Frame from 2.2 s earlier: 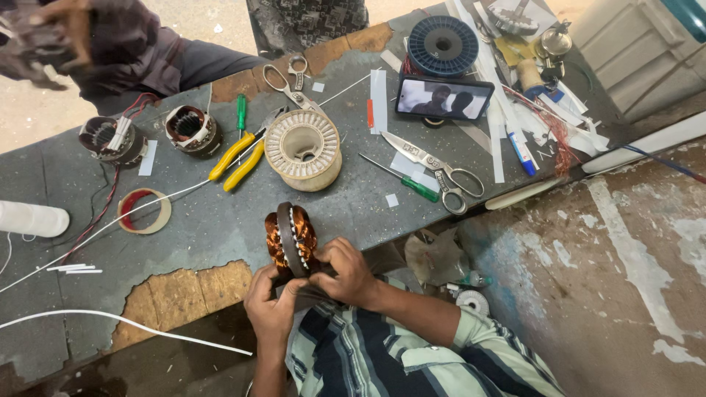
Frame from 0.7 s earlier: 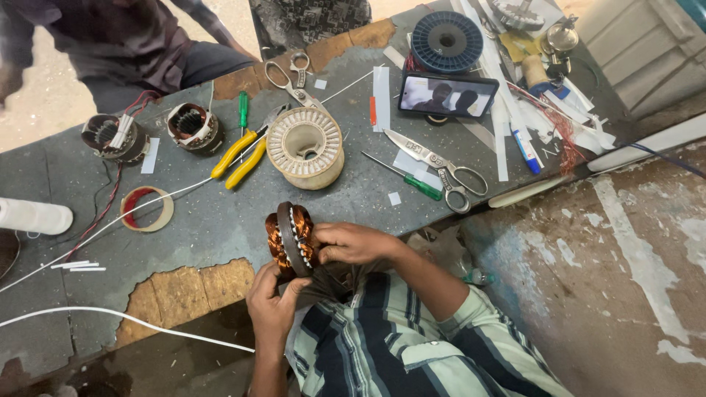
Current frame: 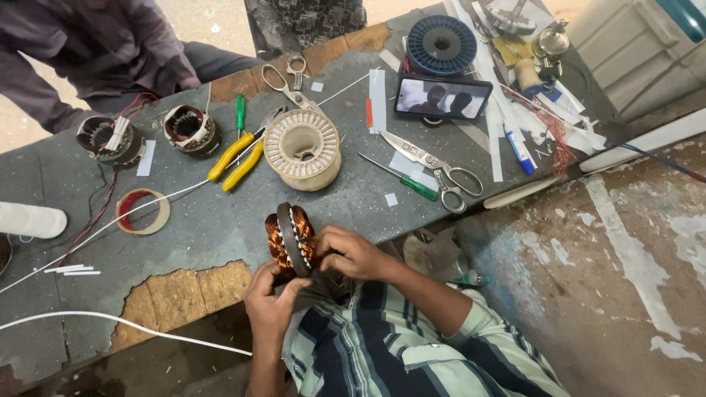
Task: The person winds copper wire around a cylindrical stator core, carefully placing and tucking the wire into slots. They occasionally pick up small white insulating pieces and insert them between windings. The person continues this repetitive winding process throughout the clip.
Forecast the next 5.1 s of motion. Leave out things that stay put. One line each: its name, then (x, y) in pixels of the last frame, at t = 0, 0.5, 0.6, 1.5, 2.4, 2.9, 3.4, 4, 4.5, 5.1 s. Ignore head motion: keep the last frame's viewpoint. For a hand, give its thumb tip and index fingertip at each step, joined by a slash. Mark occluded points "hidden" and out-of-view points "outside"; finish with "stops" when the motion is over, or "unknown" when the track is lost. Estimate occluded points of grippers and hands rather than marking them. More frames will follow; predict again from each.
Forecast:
copper-wound stator ring: (290, 239) (289, 237) (289, 236) (292, 232) (298, 249) (274, 246) (296, 240) stops
left hand: (310, 280)/(282, 268) (307, 276)/(280, 266) (305, 275)/(279, 264) (305, 267)/(284, 257) (274, 308)/(248, 287) (253, 295)/(237, 278) (305, 273)/(301, 261) (303, 267)/(301, 260) (303, 277)/(303, 262) (315, 281)/(301, 261)
right hand: (321, 266)/(325, 255) (315, 268)/(321, 252) (313, 281)/(321, 251) (303, 272)/(309, 235) (317, 282)/(302, 260) (309, 264)/(295, 243) (320, 266)/(314, 253) (313, 258)/(312, 251) (320, 269)/(311, 255) (325, 266)/(311, 255)

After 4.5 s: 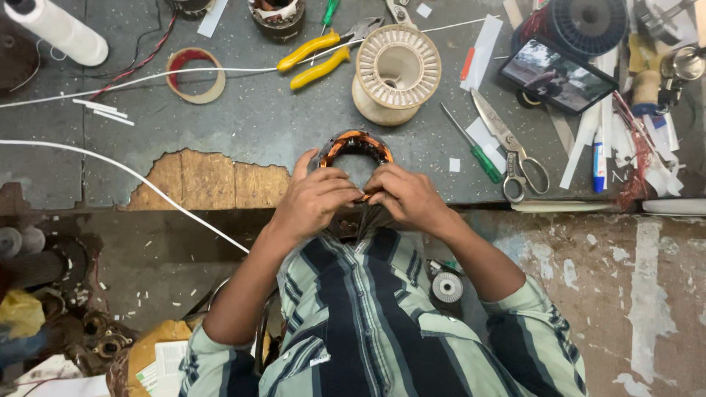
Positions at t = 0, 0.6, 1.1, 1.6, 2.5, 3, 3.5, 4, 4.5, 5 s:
left hand: (352, 203)/(359, 187) (366, 211)/(359, 186) (365, 194)/(362, 191) (360, 197)/(361, 186) (362, 202)/(355, 193) (363, 212)/(309, 167) (351, 205)/(348, 186) (350, 203)/(351, 186) (350, 199)/(352, 187) (342, 194)/(353, 188)
right hand: (371, 201)/(369, 184) (381, 200)/(373, 184) (376, 200)/(382, 190) (371, 195)/(370, 177) (372, 196)/(370, 186) (399, 193)/(392, 173) (361, 203)/(355, 182) (367, 202)/(363, 185) (364, 197)/(364, 187) (365, 196)/(366, 183)

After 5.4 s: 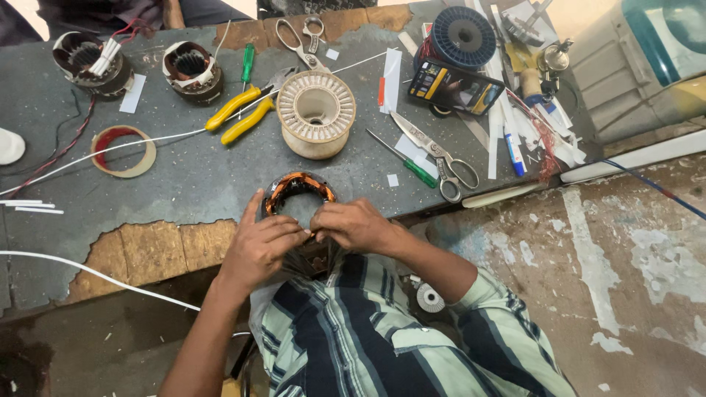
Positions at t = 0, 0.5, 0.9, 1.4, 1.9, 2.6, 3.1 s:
left hand: (285, 240)/(305, 233) (315, 253)/(312, 225) (312, 236)/(309, 234) (309, 240)/(305, 235) (300, 251)/(308, 243) (332, 250)/(323, 231) (305, 251)/(303, 225)
right hand: (315, 237)/(313, 226) (329, 234)/(320, 223) (323, 237)/(330, 229) (319, 239)/(316, 228) (328, 241)/(321, 231) (337, 240)/(327, 226) (328, 241)/(319, 223)

